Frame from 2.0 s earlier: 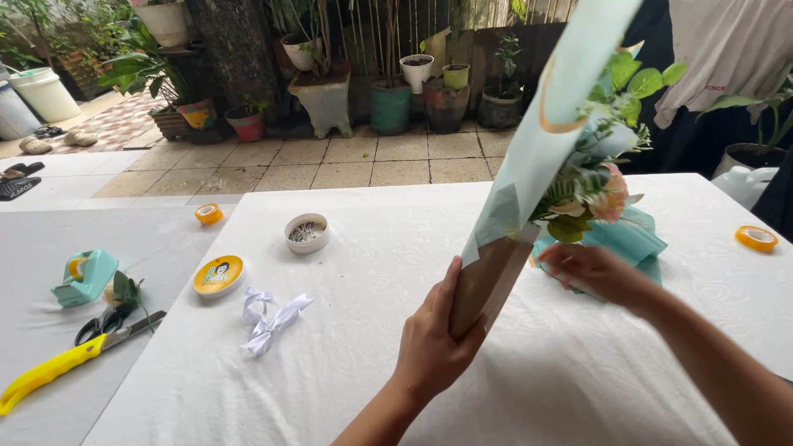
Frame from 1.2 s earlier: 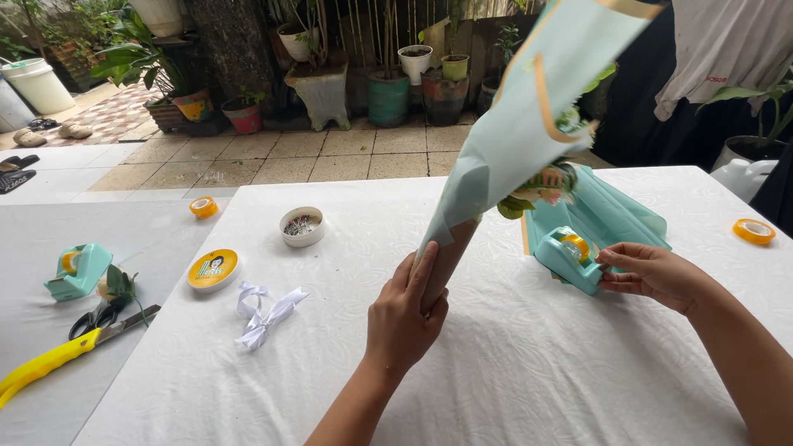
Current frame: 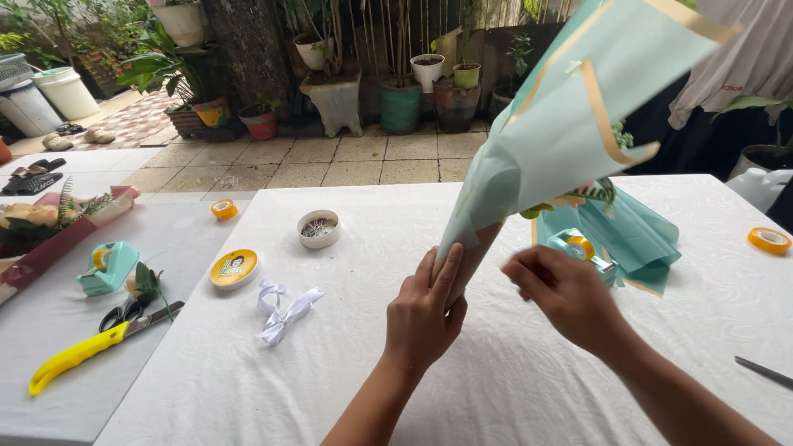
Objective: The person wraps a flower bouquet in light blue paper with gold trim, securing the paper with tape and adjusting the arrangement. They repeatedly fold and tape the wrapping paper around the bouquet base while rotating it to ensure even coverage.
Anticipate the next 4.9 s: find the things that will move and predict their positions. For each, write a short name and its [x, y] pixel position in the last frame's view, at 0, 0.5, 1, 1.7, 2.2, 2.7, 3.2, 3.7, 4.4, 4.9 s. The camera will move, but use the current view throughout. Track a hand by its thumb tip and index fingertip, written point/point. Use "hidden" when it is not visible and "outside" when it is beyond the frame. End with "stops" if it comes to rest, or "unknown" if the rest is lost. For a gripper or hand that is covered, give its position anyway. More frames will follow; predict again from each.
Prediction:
flower bouquet wrapped in light blue paper: [533, 161] [527, 190] [534, 182] [498, 159] [472, 153] [494, 175] [494, 203] [500, 192] stops
teal tape dispenser with yellow tape: [582, 254] [582, 254] [582, 254] [580, 253] [662, 251] [773, 285] stops
left hand: [454, 292]/[458, 251] [439, 278]/[468, 254] [437, 279]/[462, 250] [469, 296]/[444, 256] [464, 301]/[442, 257] [475, 306]/[458, 264] [460, 287]/[447, 258] [458, 241]/[447, 219] [365, 185]/[371, 184] [378, 183]/[383, 188]
right hand: [508, 268]/[510, 279] [482, 250]/[485, 259] [481, 250]/[487, 275] [567, 273]/[606, 228] [644, 283]/[692, 241] [741, 308]/[788, 262] [499, 286]/[491, 265] [499, 282]/[494, 251] [500, 283]/[503, 243] [495, 282]/[500, 241]

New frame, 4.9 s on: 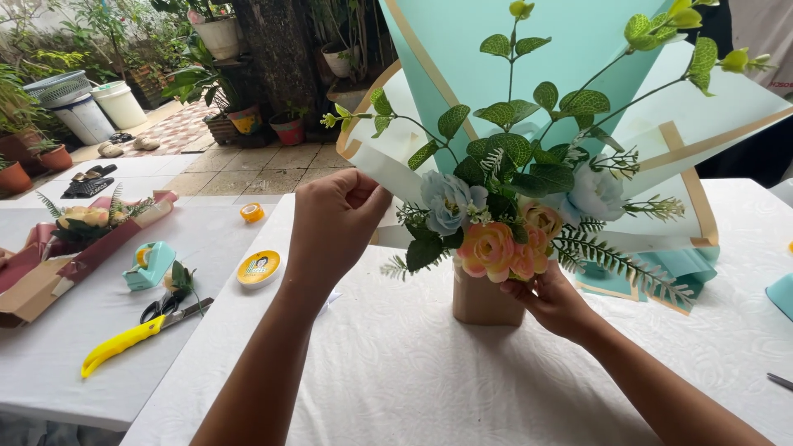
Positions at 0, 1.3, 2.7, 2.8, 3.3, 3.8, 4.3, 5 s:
left hand: [386, 189]/[390, 194] [446, 286]/[432, 233] [505, 275]/[469, 240] [498, 272]/[471, 238] [467, 255]/[464, 250] [469, 255]/[468, 254] [469, 258]/[467, 262] [491, 272]/[463, 253]
right hand: [509, 287]/[514, 246] [508, 290]/[511, 251] [514, 281]/[546, 256] [514, 281]/[546, 253] [513, 279]/[545, 248] [519, 273]/[541, 248] [519, 273]/[538, 247] [519, 275]/[546, 245]

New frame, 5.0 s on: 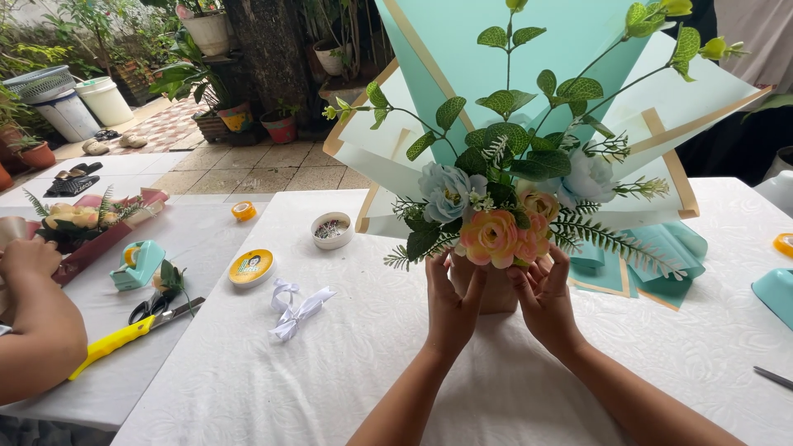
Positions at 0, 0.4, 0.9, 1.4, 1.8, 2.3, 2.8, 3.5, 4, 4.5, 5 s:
flower bouquet wrapped in light blue paper: [503, 190] [504, 186] [504, 186] [507, 187] [508, 188] [506, 187] [459, 197] [463, 203] [466, 196] [452, 204] [437, 260]
left hand: [485, 270]/[456, 251] [484, 269]/[454, 245] [486, 271]/[452, 247] [483, 273]/[459, 255] [483, 273]/[458, 259] [484, 276]/[457, 261] [499, 289]/[475, 235] [468, 301]/[473, 254] [479, 289]/[474, 239] [529, 290]/[505, 254] [435, 416]/[393, 385]
right hand: [512, 272]/[539, 243] [510, 272]/[536, 241] [541, 250]/[537, 234] [538, 248]/[540, 235] [540, 247]/[541, 232] [540, 245]/[537, 233] [494, 286]/[492, 263] [509, 154]/[490, 105] [522, 133]/[467, 89] [513, 307]/[534, 234] [532, 269]/[523, 247]

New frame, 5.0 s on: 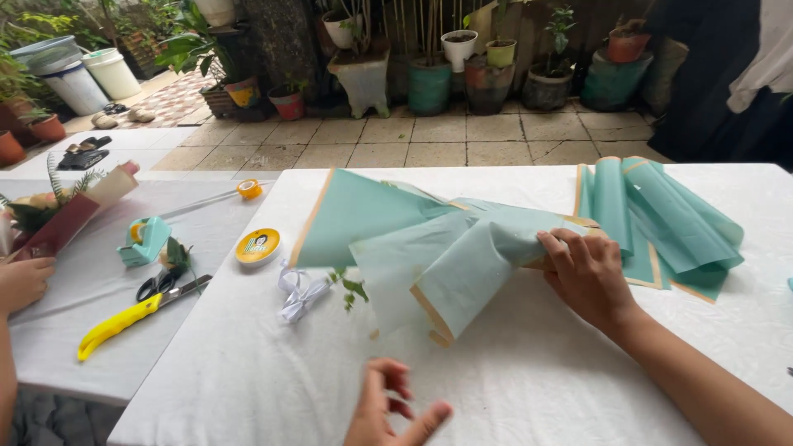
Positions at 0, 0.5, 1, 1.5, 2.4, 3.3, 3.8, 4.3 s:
left hand: [448, 406]/[405, 373] [434, 344]/[419, 313] [434, 343]/[423, 334] [430, 341]/[422, 315] [433, 330]/[409, 372] [439, 335]/[414, 376] [438, 332]/[450, 338] [436, 325]/[445, 325]
right hand: [553, 257]/[545, 234] [463, 363]/[481, 316] [448, 327]/[448, 327] [474, 308]/[478, 312] [446, 325]/[457, 333] [451, 320]/[460, 326] [446, 326]/[453, 330] [454, 341]/[447, 327]

